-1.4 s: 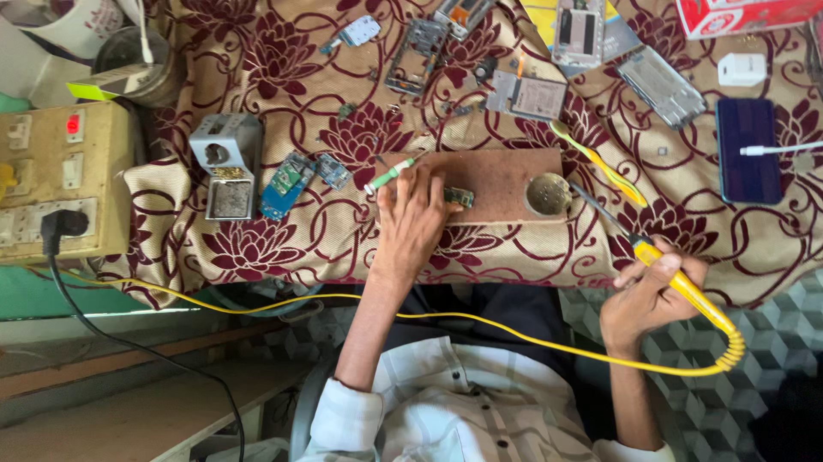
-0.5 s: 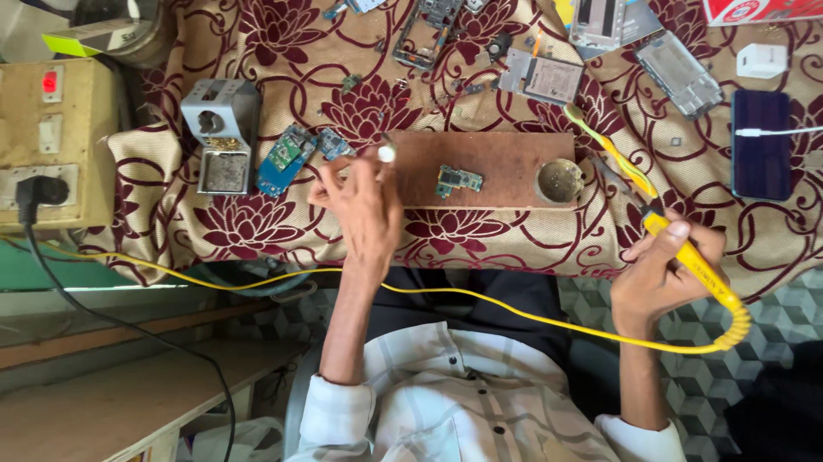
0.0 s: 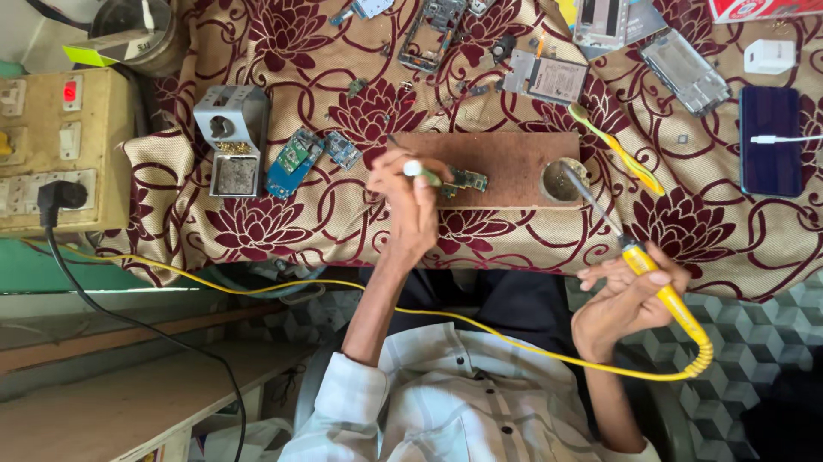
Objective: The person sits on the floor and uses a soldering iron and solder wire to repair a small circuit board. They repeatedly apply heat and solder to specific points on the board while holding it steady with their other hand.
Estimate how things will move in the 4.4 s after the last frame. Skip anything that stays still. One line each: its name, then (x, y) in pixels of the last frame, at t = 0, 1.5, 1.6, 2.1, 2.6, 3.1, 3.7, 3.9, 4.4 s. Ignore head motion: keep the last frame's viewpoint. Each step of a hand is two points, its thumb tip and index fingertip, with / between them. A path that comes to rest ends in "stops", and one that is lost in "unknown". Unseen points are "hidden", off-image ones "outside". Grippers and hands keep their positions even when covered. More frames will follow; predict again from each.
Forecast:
yellow soldering iron: (640, 263) (574, 218) (574, 204) (579, 210) (560, 213) (552, 211) stops
left hand: (423, 175)/(439, 171) (421, 176)/(416, 169) (418, 181)/(413, 172) (417, 175)/(413, 166) (418, 177)/(415, 172) (420, 178)/(417, 169) stops
right hand: (667, 274)/(650, 248) (597, 225)/(575, 202) (593, 210)/(574, 190) (601, 213)/(578, 197) (566, 219)/(554, 197) (558, 216)/(551, 197) stops

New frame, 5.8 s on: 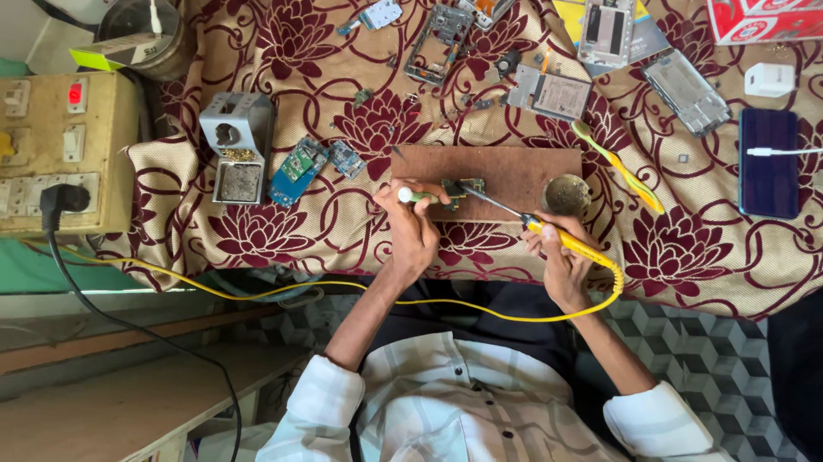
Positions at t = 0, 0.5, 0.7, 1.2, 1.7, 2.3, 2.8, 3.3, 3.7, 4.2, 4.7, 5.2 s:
yellow soldering iron: (543, 230) (540, 226) (539, 215) (521, 152) (515, 162) (612, 226) (684, 238) (661, 224) (631, 224) (558, 221) (558, 221) (556, 215)
right hand: (549, 228)/(540, 216) (543, 224)/(537, 213) (540, 209)/(535, 200) (506, 150)/(527, 172) (491, 153)/(513, 173) (629, 216)/(618, 218) (702, 221)/(682, 243) (671, 218)/(659, 239) (635, 229)/(637, 207) (556, 228)/(557, 205) (569, 222)/(559, 207) (565, 213)/(553, 208)

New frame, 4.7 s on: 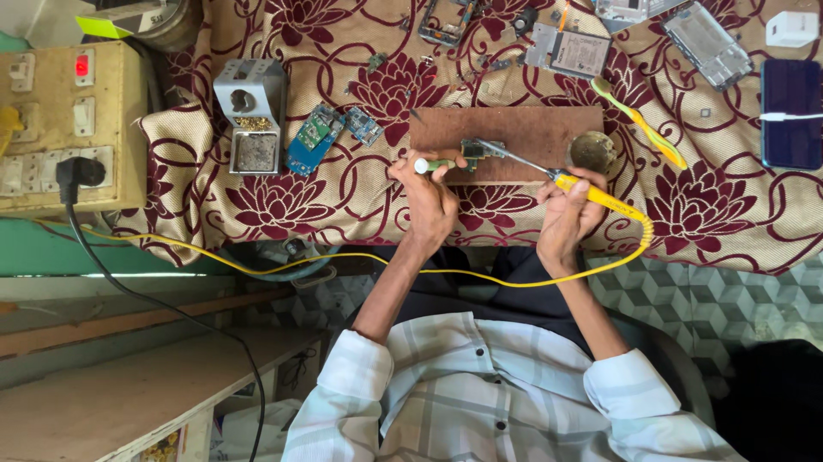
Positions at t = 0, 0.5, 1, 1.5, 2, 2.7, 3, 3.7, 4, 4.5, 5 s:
yellow soldering iron: (572, 185) (569, 179) (570, 181) (561, 151) (535, 110) (524, 117) (527, 140) (579, 203) (587, 209) (606, 200) (599, 208)
green screwdriver with white cap: (437, 164) (440, 163) (441, 165) (440, 164) (440, 165) (433, 163) (403, 166) (447, 196) (436, 177) (442, 164) (428, 174)
small green L-shaped circuit board: (484, 150) (484, 150) (484, 150) (484, 150) (477, 147) (467, 137) (464, 151) (484, 149) (484, 149) (484, 157) (479, 162)
left hand: (433, 180)/(436, 158) (435, 179)/(439, 157) (437, 175)/(437, 158) (437, 174)/(440, 159) (437, 176)/(440, 161) (430, 168)/(430, 157) (407, 167)/(402, 158) (446, 204)/(453, 187) (441, 174)/(441, 172) (440, 162)/(443, 159) (428, 183)/(426, 171)
right hand: (584, 185)/(572, 171) (579, 176)/(566, 173) (575, 171)/(567, 176) (553, 136)/(560, 151) (517, 103)/(532, 119) (503, 111)/(526, 126) (511, 131)/(527, 142) (580, 193)/(574, 196) (589, 199)/(585, 202) (611, 210)/(607, 193) (613, 205)/(595, 194)

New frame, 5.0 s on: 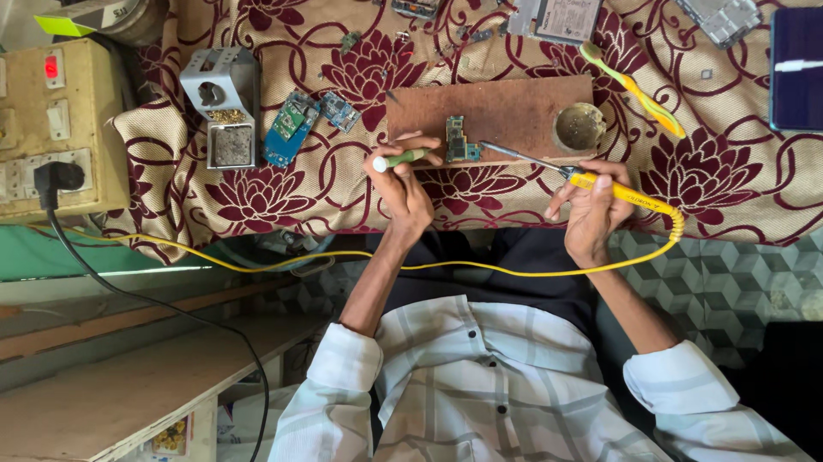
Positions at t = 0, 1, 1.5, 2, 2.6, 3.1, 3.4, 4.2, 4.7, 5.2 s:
green screwdriver with white cap: (403, 158) (425, 143) (424, 152) (422, 160) (423, 162) stops
small green L-shaped circuit board: (459, 141) (470, 128) (470, 134) stops
left hand: (403, 168)/(402, 155) (424, 146)/(426, 139) (424, 154)/(426, 148) (423, 161)/(420, 153) stops

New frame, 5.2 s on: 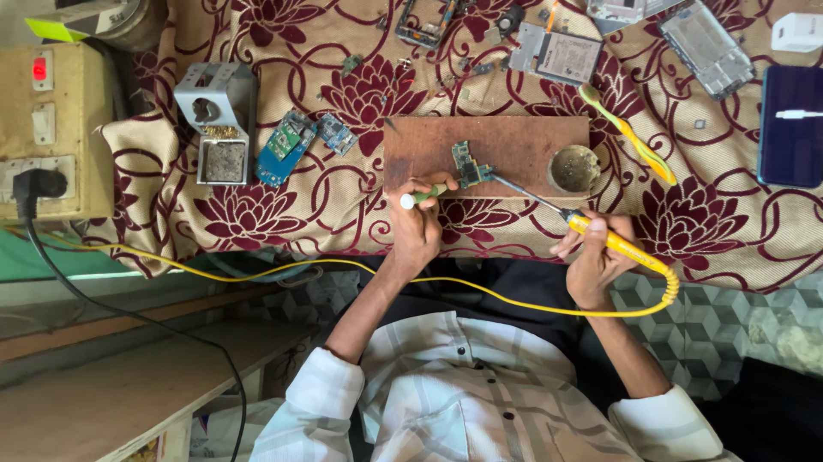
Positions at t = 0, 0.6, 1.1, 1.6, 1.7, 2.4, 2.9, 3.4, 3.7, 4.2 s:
yellow soldering iron: (586, 227) (579, 212) (578, 195) (719, 212) (706, 207) (698, 212) (589, 235) (592, 221) (581, 225) (565, 220)
right hand: (596, 221)/(586, 220) (579, 197)/(576, 210) (575, 182)/(575, 196) (750, 193)/(725, 209) (727, 190)/(706, 213) (729, 202)/(707, 208) (595, 243)/(592, 215) (610, 223)/(589, 207) (593, 229)/(581, 213) (571, 232)/(567, 202)

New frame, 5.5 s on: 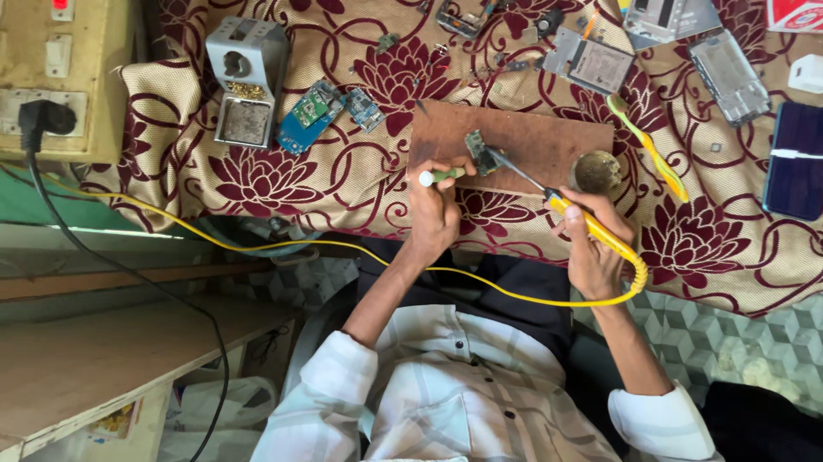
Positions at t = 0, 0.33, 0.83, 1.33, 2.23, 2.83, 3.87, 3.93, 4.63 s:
yellow soldering iron: (567, 209) (566, 202) (601, 238) (597, 233) (589, 279) (618, 224) (615, 217) (617, 214) (610, 220)
green screwdriver with white cap: (442, 176) (438, 171) (423, 131) (438, 154) (448, 152) (454, 158) (449, 169) stops
small green L-shaped circuit board: (482, 153) (476, 152) (486, 160) (496, 163) (511, 167) (503, 166) (502, 159) stops
left hand: (442, 181)/(443, 165) (437, 176)/(437, 164) (422, 134)/(429, 127) (433, 162)/(443, 150) (441, 155)/(454, 149) (444, 161)/(458, 156) (446, 172)/(453, 159) stops
right hand: (572, 208)/(565, 193) (569, 197)/(564, 184) (623, 246)/(601, 223) (614, 240)/(598, 217) (584, 272)/(596, 260) (637, 222)/(620, 213) (635, 216)/(616, 209) (637, 216)/(617, 209) (625, 214)/(613, 210)

